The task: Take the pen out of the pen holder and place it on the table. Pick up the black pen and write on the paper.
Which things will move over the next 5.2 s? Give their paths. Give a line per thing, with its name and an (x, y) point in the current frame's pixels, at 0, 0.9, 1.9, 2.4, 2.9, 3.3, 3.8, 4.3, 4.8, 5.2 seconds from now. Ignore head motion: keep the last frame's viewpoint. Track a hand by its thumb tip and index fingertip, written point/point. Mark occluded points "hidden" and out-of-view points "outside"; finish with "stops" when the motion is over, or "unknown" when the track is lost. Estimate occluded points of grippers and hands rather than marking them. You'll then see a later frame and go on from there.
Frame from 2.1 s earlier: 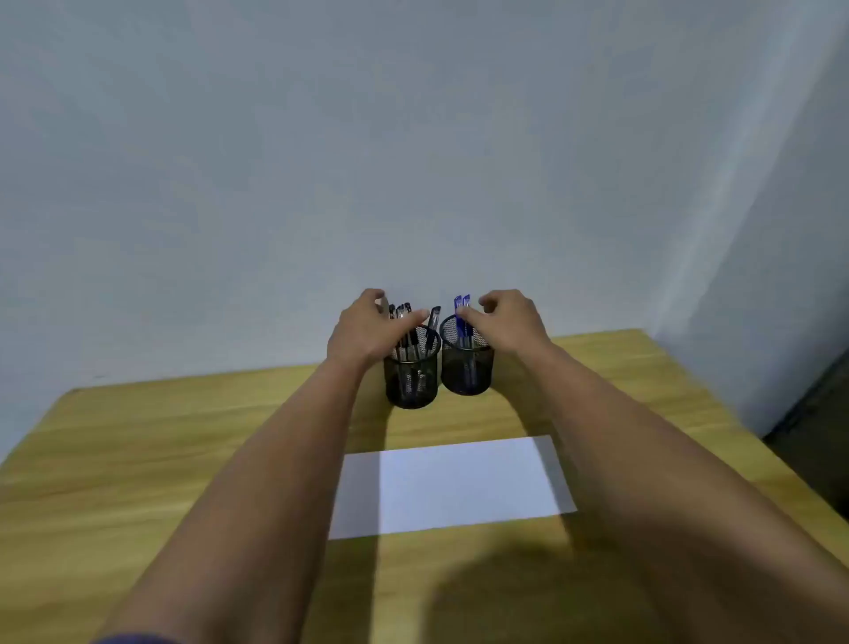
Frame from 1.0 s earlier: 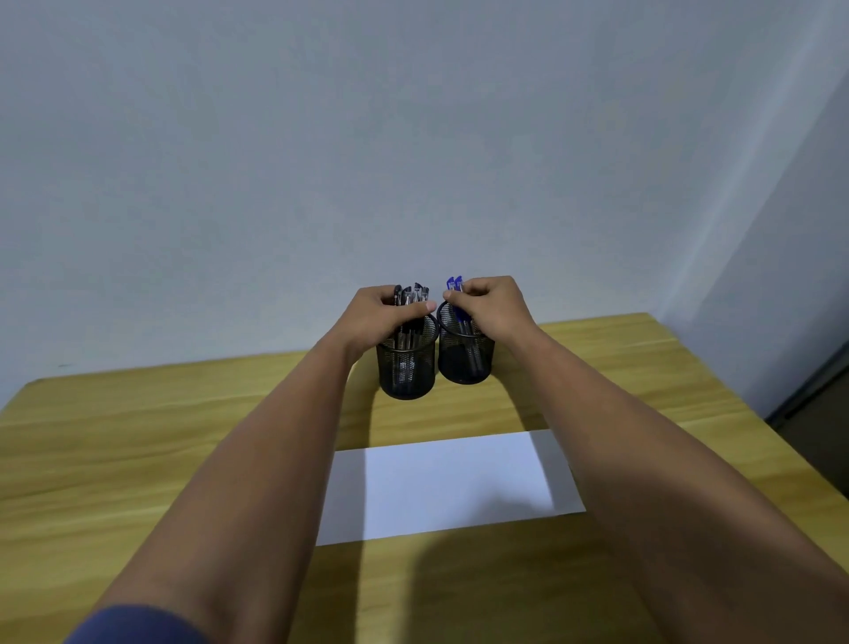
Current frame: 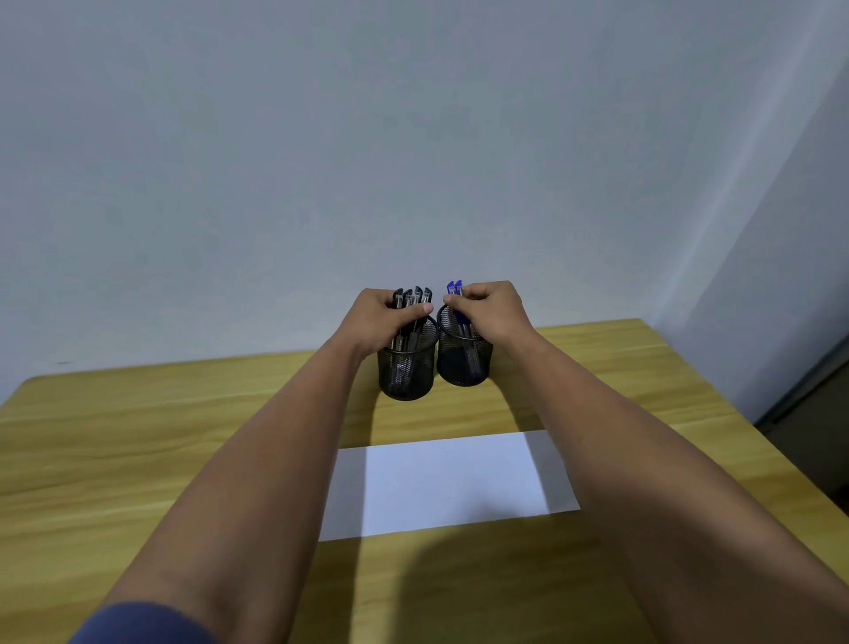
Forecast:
bunch of black pens: (407, 333) (397, 292) (171, 476) (183, 496) stops
pair of blue pens: (463, 327) (475, 280) (212, 515) (152, 555) outside stops
black pen: hidden hidden (169, 476) (92, 588) (96, 587) (101, 536) (235, 373) (342, 336) (477, 314) (423, 411)
left hand: (430, 308)/(420, 320) (422, 258)/(414, 274) (197, 412)/(186, 434) (133, 439)/(115, 442) (94, 559)/(59, 559) (77, 514)/(81, 498) (160, 385)/(168, 398) (288, 365)/(303, 409) (289, 399)/(273, 451) (284, 433)/(260, 438)
right hand: (444, 299)/(455, 314) (459, 242)/(461, 254) (233, 425)/(262, 433) (231, 437)/(248, 413) (150, 521)/(152, 524) (166, 530)/(152, 512) (214, 379)/(212, 379) (334, 326)/(317, 354) (470, 312)/(459, 322) (399, 410)/(398, 408)

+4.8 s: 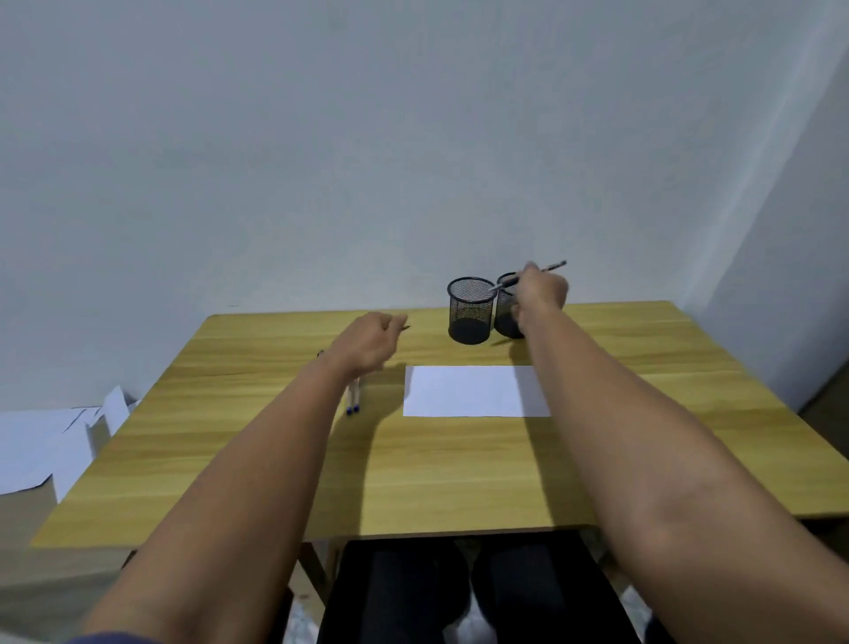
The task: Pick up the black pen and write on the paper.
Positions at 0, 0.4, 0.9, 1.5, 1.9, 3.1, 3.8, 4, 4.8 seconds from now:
black pen: (528, 275) (485, 341) (479, 367) (485, 363) (487, 354) (507, 351) (507, 362) (505, 368) (510, 355)
black pen cap: (402, 327) (386, 350) stops
white paper strip: (488, 390) (488, 390) (494, 383) (502, 388) (501, 391) (503, 383) (517, 396) (518, 394) (527, 390)
left hand: (403, 313)/(391, 346) (386, 352)/(368, 356) (415, 369)/(411, 373) (421, 381)/(423, 371) (428, 363)/(431, 363) (422, 349)/(426, 358) (436, 378)/(431, 374) (434, 382)/(430, 376) (438, 396)/(435, 372)
right hand: (523, 272)/(514, 278) (470, 334)/(468, 335) (470, 376)/(468, 367) (479, 385)/(476, 367) (488, 377)/(483, 363) (504, 366)/(500, 357) (503, 372)/(503, 359) (499, 378)/(499, 369) (496, 343)/(495, 358)

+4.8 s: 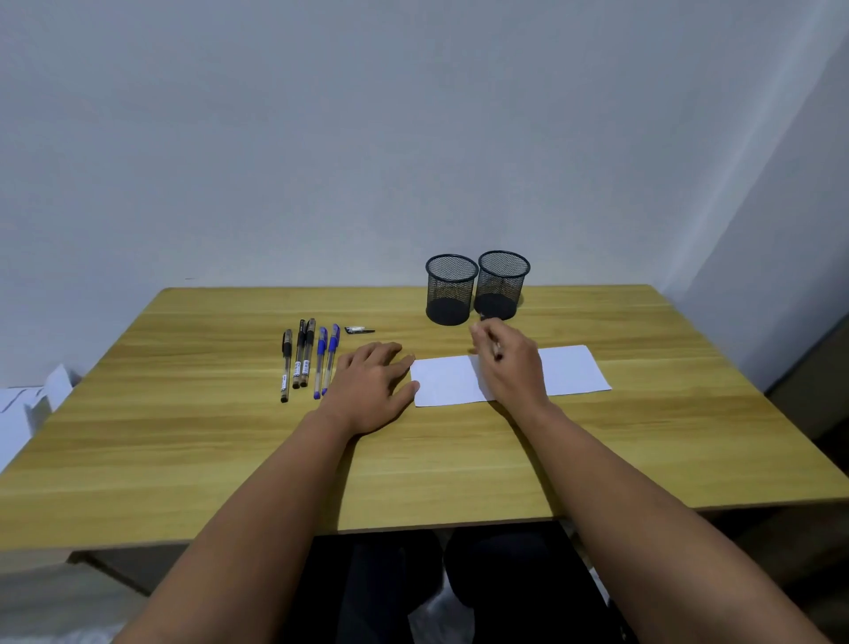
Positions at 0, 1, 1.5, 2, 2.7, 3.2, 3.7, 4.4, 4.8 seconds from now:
black pen: (491, 339) (452, 333) (444, 336) (444, 335) (445, 335) (446, 334) (446, 335) (458, 329) (488, 315)
right hand: (477, 325)/(476, 341) (417, 322)/(426, 348) (418, 334)/(427, 357) (421, 343)/(428, 360) (425, 338)/(430, 357) (427, 339)/(433, 357) (429, 338)/(438, 356) (437, 336)/(449, 351) (455, 309)/(458, 330)

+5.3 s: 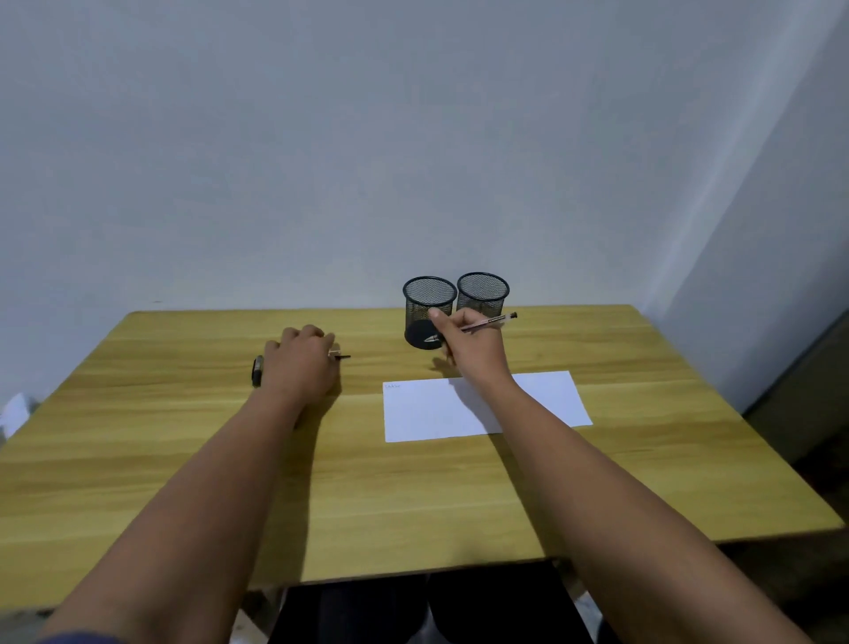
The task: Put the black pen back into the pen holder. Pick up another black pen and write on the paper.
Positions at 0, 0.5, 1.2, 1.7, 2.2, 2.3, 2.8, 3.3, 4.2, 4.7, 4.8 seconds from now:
black pen: (471, 327) (441, 334) (442, 349) (438, 346) (459, 251) (455, 235) (429, 282) (426, 288) (420, 300) stops
black pen: (270, 381) (270, 381) (270, 381) (270, 381) (270, 381) (270, 381) (270, 381) (271, 378) (273, 372) (331, 301) (351, 297)
black pen cap: (337, 355) (355, 339) (394, 340) (412, 324) hidden hidden hidden hidden hidden hidden hidden
left hand: (330, 357)/(329, 342) (352, 342)/(358, 339) (384, 341)/(394, 342) (406, 312)/(410, 314) (411, 301)/(391, 268) (429, 314)/(391, 276) (446, 314)/(416, 298) (339, 302)/(326, 284) (268, 357)/(268, 348) (303, 324)/(296, 281) (321, 315)/(311, 270)
right hand: (434, 312)/(446, 334) (432, 329)/(427, 333) (435, 336)/(425, 341) (435, 344)/(431, 345) (449, 260)/(456, 261) (446, 241)/(454, 241) (430, 288)/(435, 290) (374, 263)/(369, 267) (265, 366)/(285, 362) (339, 305)/(346, 316) (362, 300)/(369, 309)

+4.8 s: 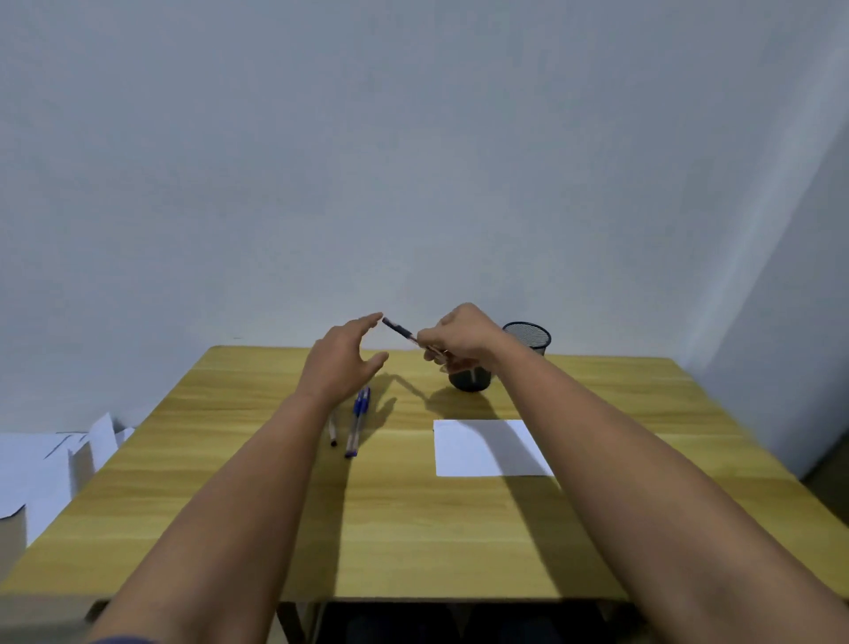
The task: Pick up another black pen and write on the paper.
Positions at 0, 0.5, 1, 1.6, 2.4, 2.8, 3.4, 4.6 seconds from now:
black pen: (415, 340) (493, 326) (509, 317) (575, 314) (512, 427) (511, 432) (498, 382) (495, 410)
black pen cap: hidden hidden hidden (450, 367) hidden hidden hidden (406, 411)
left hand: (385, 355)/(378, 315) (450, 337)/(452, 336) (481, 339)/(464, 361) (447, 364)/(440, 393) (449, 435)/(445, 423) (447, 440)/(442, 429) (447, 445)/(441, 430) (444, 449)/(440, 426)
right hand: (424, 343)/(430, 351) (490, 321)/(494, 326) (501, 312)/(493, 323) (563, 311)/(551, 318) (499, 430)/(501, 423) (501, 438)/(500, 430) (483, 366)/(474, 383) (463, 403)/(472, 427)

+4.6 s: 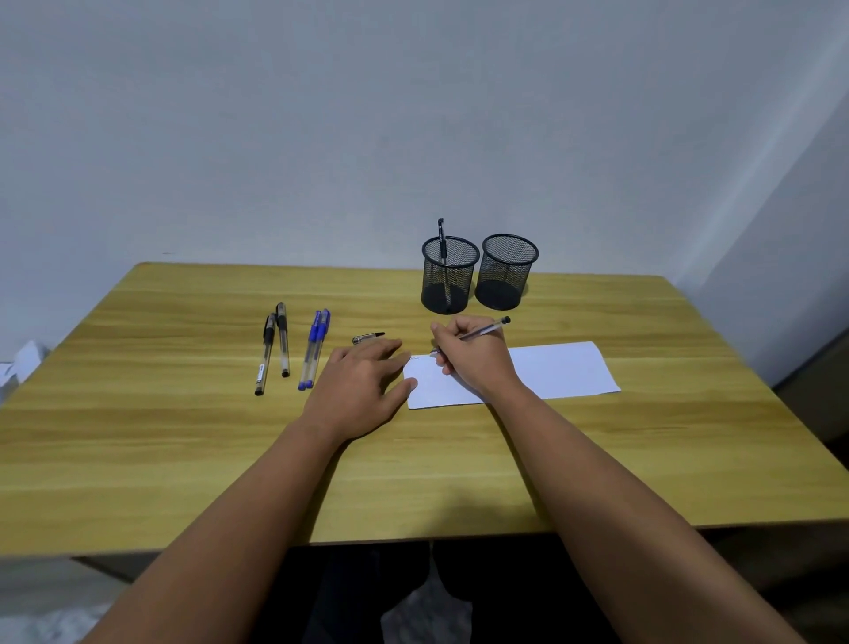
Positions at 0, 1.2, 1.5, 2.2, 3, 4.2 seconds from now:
black pen: (471, 335) (468, 335) (467, 335) (470, 335) (473, 333) (488, 319)
right hand: (434, 327)/(445, 353) (438, 329)/(451, 356) (437, 330)/(449, 356) (443, 329)/(458, 354) (450, 334)/(468, 354) (456, 312)/(453, 331)

